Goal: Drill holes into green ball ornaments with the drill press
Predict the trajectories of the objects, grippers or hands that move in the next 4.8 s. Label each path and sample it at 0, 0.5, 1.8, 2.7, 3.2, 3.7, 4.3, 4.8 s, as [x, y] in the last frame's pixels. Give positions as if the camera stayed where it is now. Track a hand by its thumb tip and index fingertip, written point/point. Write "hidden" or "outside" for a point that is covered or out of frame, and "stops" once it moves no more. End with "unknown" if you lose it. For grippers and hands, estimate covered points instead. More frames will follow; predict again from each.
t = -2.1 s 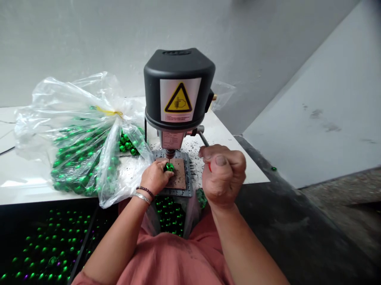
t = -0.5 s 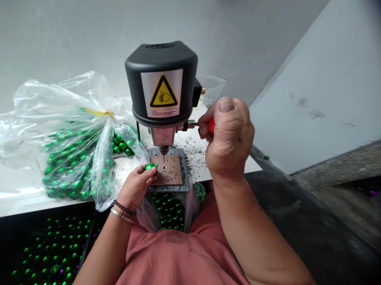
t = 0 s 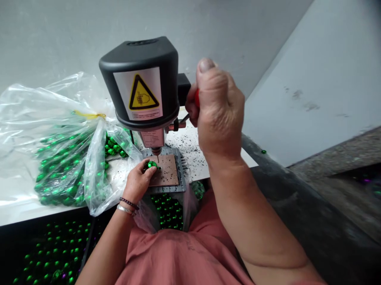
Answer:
drill press feed lever with red grip: [193, 106] [192, 88] [191, 90] [195, 140] [185, 142] [184, 147] [186, 107] [187, 105]
green ball ornament: [152, 166] [158, 165] [160, 164] [160, 166] [160, 166] [161, 166] hidden hidden
left hand: [155, 167]/[152, 159] [160, 169]/[157, 159] [162, 168]/[160, 158] [163, 170]/[160, 158] [163, 171]/[160, 159] [163, 171]/[160, 158] [142, 179]/[144, 169] [129, 147]/[127, 142]
right hand: [219, 44]/[192, 101] [219, 3]/[189, 80] [217, 10]/[189, 80] [192, 140]/[191, 147] [192, 151]/[193, 152] [196, 151]/[194, 154] [198, 61]/[188, 94] [203, 64]/[187, 100]

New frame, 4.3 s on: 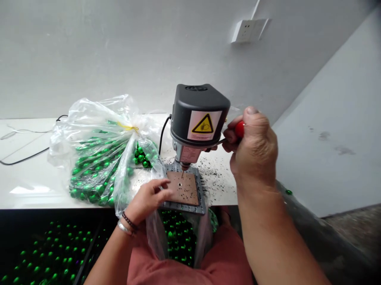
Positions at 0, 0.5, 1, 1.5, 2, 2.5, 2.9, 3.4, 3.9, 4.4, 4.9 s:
drill press feed lever with red grip: [232, 135] [234, 134] [234, 143] [235, 145] [238, 144] [244, 144] [242, 145] [241, 161] [232, 166] [226, 163] [233, 134]
green ball ornament: hidden hidden hidden [159, 177] [174, 178] [179, 181] [182, 181] [182, 181] [182, 181] [181, 183] [186, 220]
left hand: [168, 189]/[168, 181] [153, 158]/[151, 153] [149, 171]/[147, 171] [156, 176]/[158, 171] [179, 181]/[176, 177] [180, 183]/[177, 175] [184, 184]/[180, 176] [183, 185]/[180, 177] [184, 185]/[180, 178] [184, 186]/[181, 178] [186, 206]/[183, 198]
right hand: [251, 108]/[233, 126] [255, 111]/[233, 130] [258, 124]/[236, 138] [258, 127]/[236, 141] [258, 127]/[238, 140] [261, 127]/[241, 141] [254, 135]/[242, 146] [231, 158]/[235, 167] [228, 171]/[230, 173] [237, 163]/[231, 170] [248, 107]/[236, 126]

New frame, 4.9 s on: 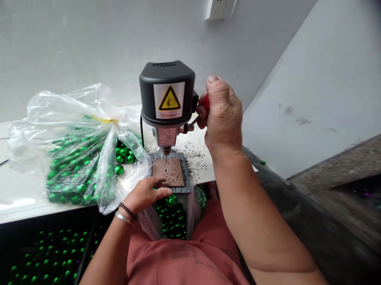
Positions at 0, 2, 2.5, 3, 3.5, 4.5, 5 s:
drill press feed lever with red grip: [202, 110] [202, 100] [212, 126] [205, 143] [201, 134] [201, 109] [203, 114]
left hand: [171, 189]/[168, 182] [169, 170]/[165, 161] [170, 171]/[168, 162] [170, 171]/[167, 161] [170, 171]/[168, 163] [137, 157]/[133, 148] [129, 158]/[136, 160]
right hand: [211, 79]/[204, 102] [217, 54]/[199, 88] [208, 114]/[210, 129] [201, 143]/[204, 146] [211, 124]/[205, 135] [216, 78]/[204, 101] [218, 85]/[206, 107]

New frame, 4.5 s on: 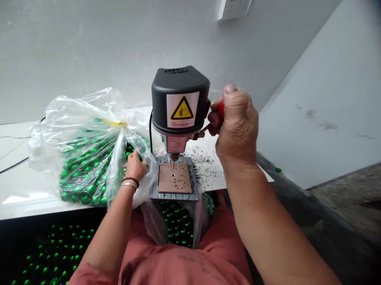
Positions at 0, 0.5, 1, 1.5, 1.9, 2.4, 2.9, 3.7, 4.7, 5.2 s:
drill press feed lever with red grip: [215, 117] [217, 122] [217, 112] [215, 107] [214, 107] [226, 140] [223, 150] [207, 150] [215, 118] [212, 112]
green ball ornament: hidden [140, 168] [167, 171] [169, 171] [174, 171] [174, 172] [174, 172] [174, 173] hidden hidden
green ball ornament: hidden [141, 182] hidden hidden hidden hidden hidden hidden [164, 184] [162, 175]
left hand: [144, 160]/[141, 151] [138, 163]/[144, 165] [173, 171]/[170, 170] [176, 173]/[173, 169] [178, 175]/[175, 171] [178, 176]/[174, 175] [178, 176]/[176, 175] [177, 177]/[173, 174] [154, 167]/[168, 171] [159, 172]/[162, 175]
right hand: [233, 86]/[217, 109] [236, 94]/[220, 116] [235, 76]/[219, 105] [239, 59]/[214, 97] [229, 63]/[213, 96] [218, 136]/[223, 146] [215, 150]/[217, 156] [213, 163]/[214, 163] [230, 84]/[219, 108] [225, 77]/[215, 101]

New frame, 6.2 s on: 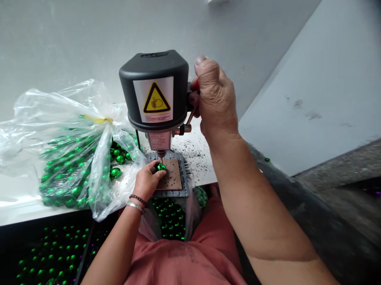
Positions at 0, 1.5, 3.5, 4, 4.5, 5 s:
drill press feed lever with red grip: [194, 100] [202, 149] [192, 101] [194, 100] stops
green ball ornament: hidden hidden hidden [135, 167] [153, 169] [158, 171]
left hand: [165, 171]/[162, 162] [167, 174]/[164, 163] [132, 170]/[131, 160] [130, 160]/[138, 158] [157, 172]/[154, 164] [160, 176]/[159, 166]
right hand: [211, 49]/[195, 87] [200, 155]/[198, 154] [203, 62]/[192, 89] [204, 63]/[195, 88] [208, 54]/[202, 87] [210, 57]/[201, 92]

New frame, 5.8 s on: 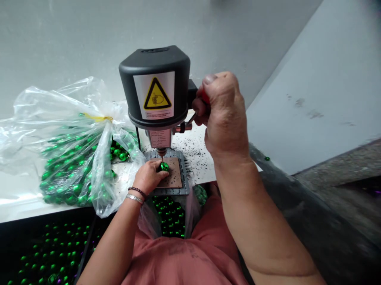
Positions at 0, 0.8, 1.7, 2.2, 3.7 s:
drill press feed lever with red grip: [199, 106] [195, 143] [196, 137] [197, 117] [199, 118]
right hand: [211, 74]/[206, 94] [202, 139]/[188, 139] [205, 126]/[197, 112] [211, 73]/[192, 88] [215, 78]/[197, 101]

